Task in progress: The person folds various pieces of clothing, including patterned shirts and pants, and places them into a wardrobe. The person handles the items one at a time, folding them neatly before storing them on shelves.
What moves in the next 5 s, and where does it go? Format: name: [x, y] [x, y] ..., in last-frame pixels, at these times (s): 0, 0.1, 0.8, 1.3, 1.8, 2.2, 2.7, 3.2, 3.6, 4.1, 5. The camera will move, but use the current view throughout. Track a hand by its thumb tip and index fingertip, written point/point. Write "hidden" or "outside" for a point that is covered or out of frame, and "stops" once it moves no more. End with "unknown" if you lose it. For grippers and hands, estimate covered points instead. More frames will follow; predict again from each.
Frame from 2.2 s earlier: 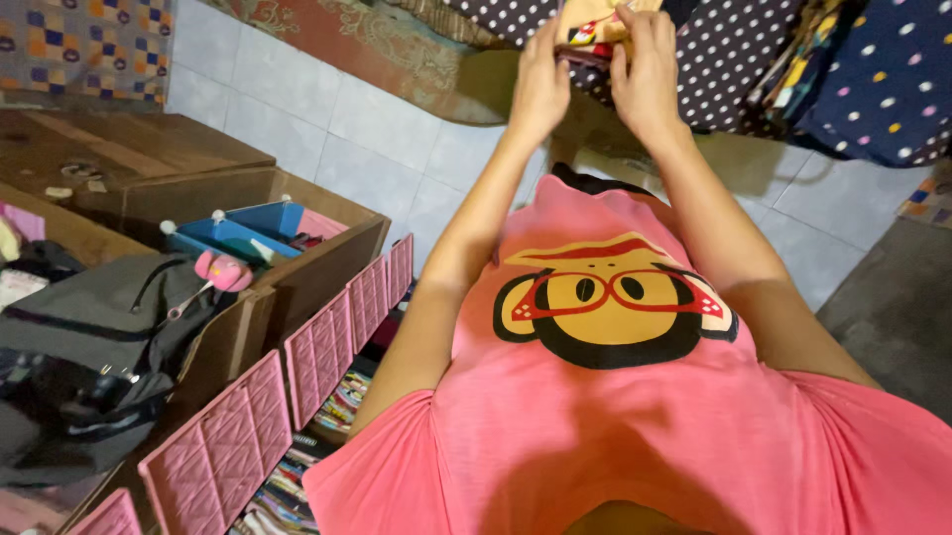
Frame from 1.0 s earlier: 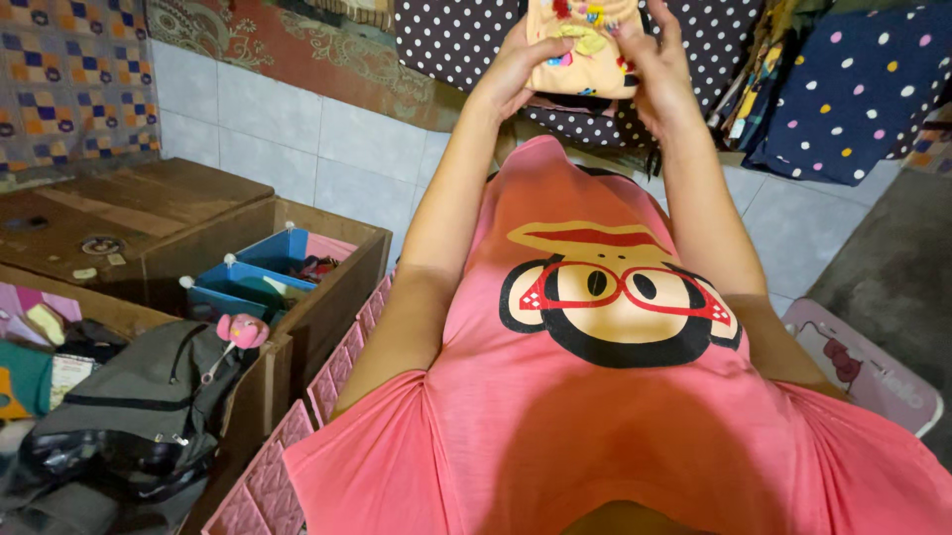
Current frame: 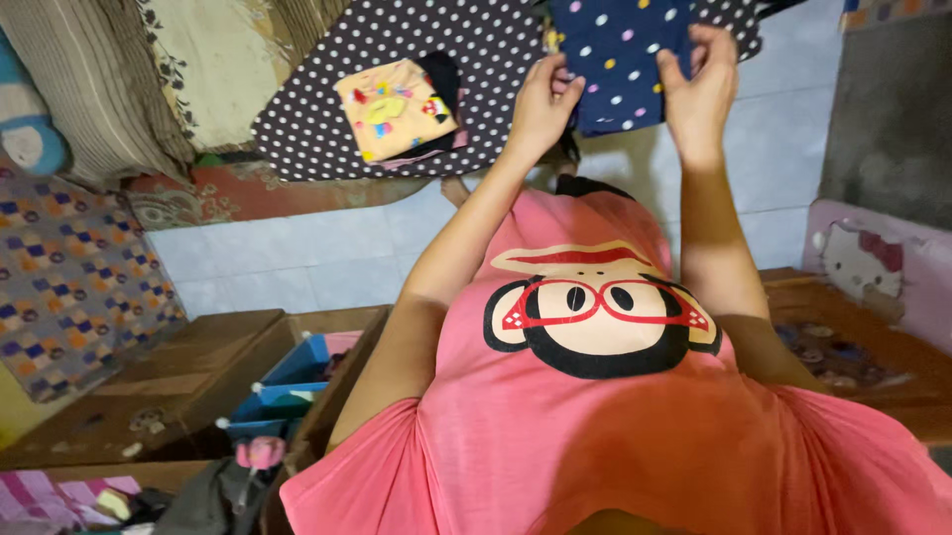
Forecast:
navy polka-dot garment: [622, 62] [618, 58] [589, 64] [512, 68] [503, 59] [510, 68] [511, 59] [712, 24] [720, 12] [741, 17] [787, 7]
green camouflage folded clothes: hidden hidden [643, 34] [643, 34] [643, 34] [643, 34] [643, 34] [643, 34] [640, 60] [636, 53] [647, 44]
left hand: [579, 80]/[564, 57] [586, 75]/[565, 56] [559, 53]/[557, 41] [504, 71]/[462, 36] [517, 66]/[468, 47] [491, 75]/[442, 37] [508, 65]/[481, 47] outside [617, 37]/[615, 29] outside outside
right hand: [664, 54]/[693, 31] [663, 50]/[683, 36] [630, 71]/[637, 55] [646, 38]/[645, 16] [655, 19]/outside [670, 26]/outside [593, 62]/[607, 17] outside outside outside outside

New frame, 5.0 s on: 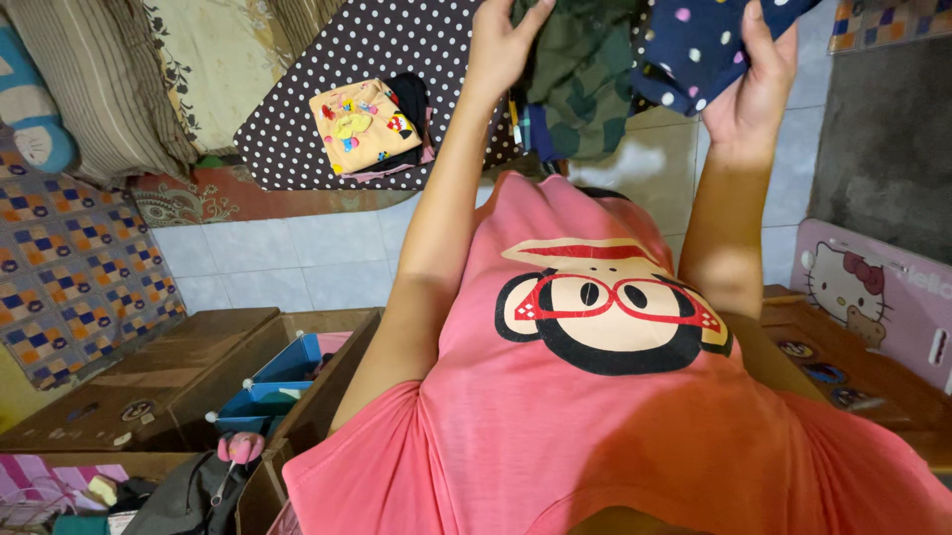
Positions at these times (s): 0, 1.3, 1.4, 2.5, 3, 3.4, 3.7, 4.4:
navy polka-dot garment: [707, 48] [593, 65] [591, 62] [597, 79] [608, 53] [441, 158] [379, 210] [359, 344]
green camouflage folded clothes: [580, 77] [590, 137] [589, 131] [548, 99] [492, 49] [348, 165] [257, 313] [310, 481]
left hand: outside [541, 27]/[532, 6] [539, 27]/[532, 9] [571, 43]/[531, 37] [542, 81]/[526, 41] [349, 216]/[332, 193] [307, 309]/[296, 296] [344, 450]/[344, 436]
right hand: [752, 10]/outside [634, 19]/[630, 13] [625, 24]/[628, 9] [623, 38]/[624, 24] [667, 7]/[602, 7] [436, 169]/[413, 141] [338, 227]/[346, 227] [310, 414]/[315, 399]

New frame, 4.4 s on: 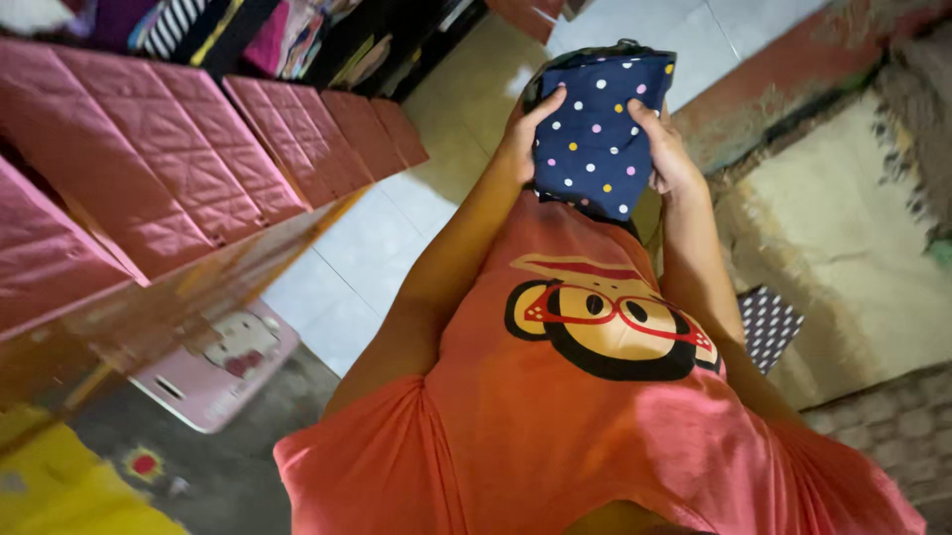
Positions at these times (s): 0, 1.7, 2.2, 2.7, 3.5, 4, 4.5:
navy polka-dot garment: [598, 134] hidden hidden hidden outside stops
left hand: [561, 92]/[567, 77] outside outside outside [644, 30]/outside [678, 108]/[717, 72] [629, 343]/[685, 356]

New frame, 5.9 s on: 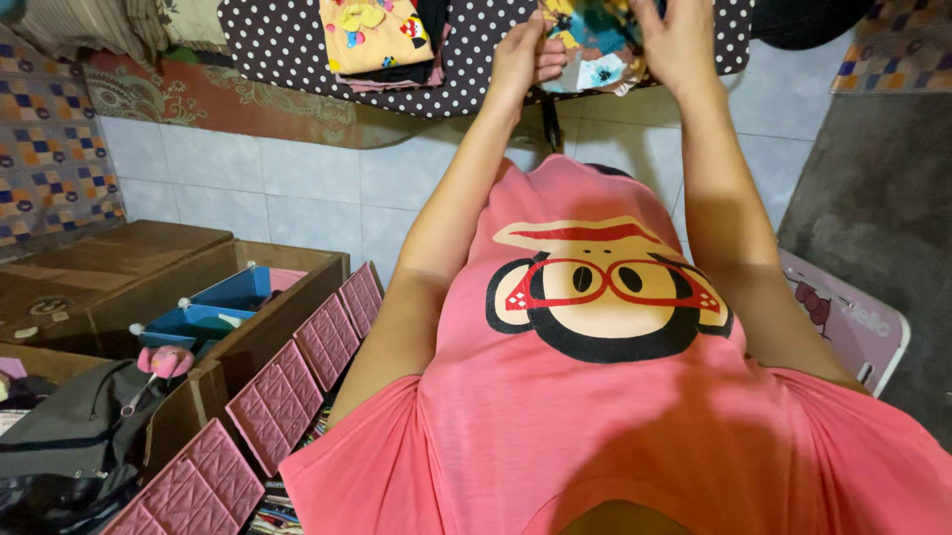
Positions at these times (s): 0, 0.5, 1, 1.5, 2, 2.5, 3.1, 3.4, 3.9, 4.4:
folded clothes stack with navy-green plaid top: [595, 37] [600, 24] outside [490, 91] [316, 314] [338, 371] hidden hidden hidden [365, 369]
left hand: [537, 12]/[554, 26] [546, 78]/[528, 71] outside/[567, 7] [462, 131]/[473, 97] [339, 315]/[313, 331] [357, 373]/[352, 366] [385, 367]/[388, 382] [386, 362]/[387, 377] [362, 366]/[353, 384] [276, 343]/[232, 359]
right hand: outside [584, 88]/[597, 45] [642, 3]/outside outside/[531, 10] [328, 304]/[302, 280] [333, 353]/[319, 362] unknown

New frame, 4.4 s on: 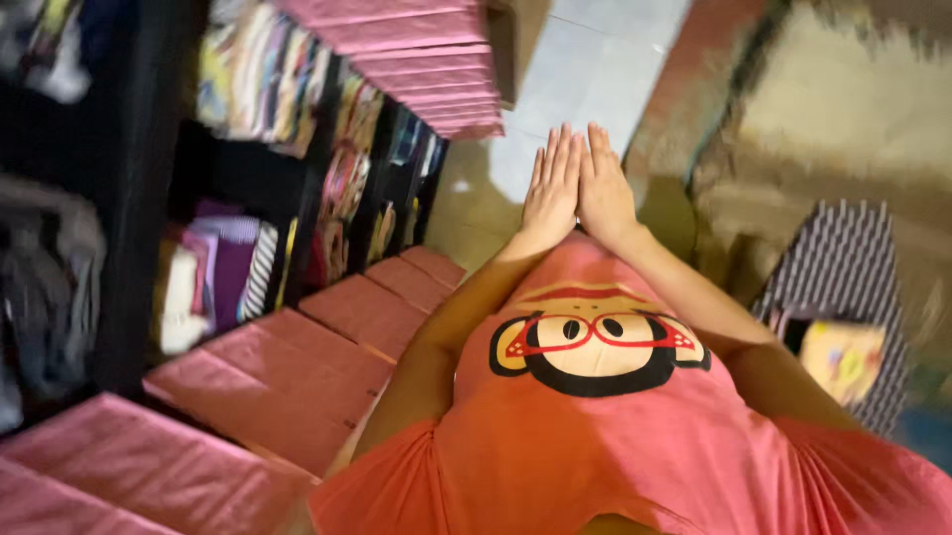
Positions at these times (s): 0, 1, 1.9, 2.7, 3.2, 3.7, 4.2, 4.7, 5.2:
folded clothes stack with pale pink top: hidden [753, 524] [746, 517] outside [773, 447] [593, 252] [491, 193] [427, 160] hidden
left hand: [570, 184]/[573, 130] [718, 479]/[761, 475] [759, 482]/[743, 463] [811, 511]/[789, 519] [751, 426]/[754, 422] [556, 248]/[566, 224] [474, 203]/[483, 198] [399, 161]/[395, 160] [400, 147]/[384, 148]
right hand: [582, 174]/[583, 132] [738, 534]/outside outside outside [804, 488]/[785, 447] [633, 252]/[608, 240] [497, 181]/[481, 161] [413, 134]/[404, 109] [403, 122]/[399, 114]

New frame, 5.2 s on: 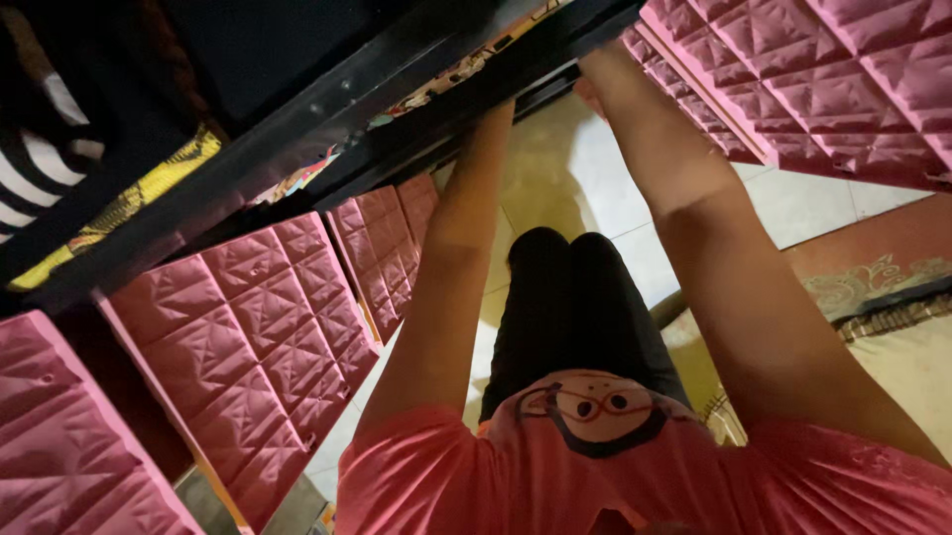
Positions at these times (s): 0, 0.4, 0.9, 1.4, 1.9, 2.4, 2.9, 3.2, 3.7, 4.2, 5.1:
left hand: [520, 45]/[498, 22] [536, 52]/[510, 18] [644, 261]/[641, 198] outside outside outside outside outside outside outside outside
right hand: [561, 16]/outside [544, 50]/[543, 39] [635, 256]/[648, 202] outside outside outside outside outside outside outside outside

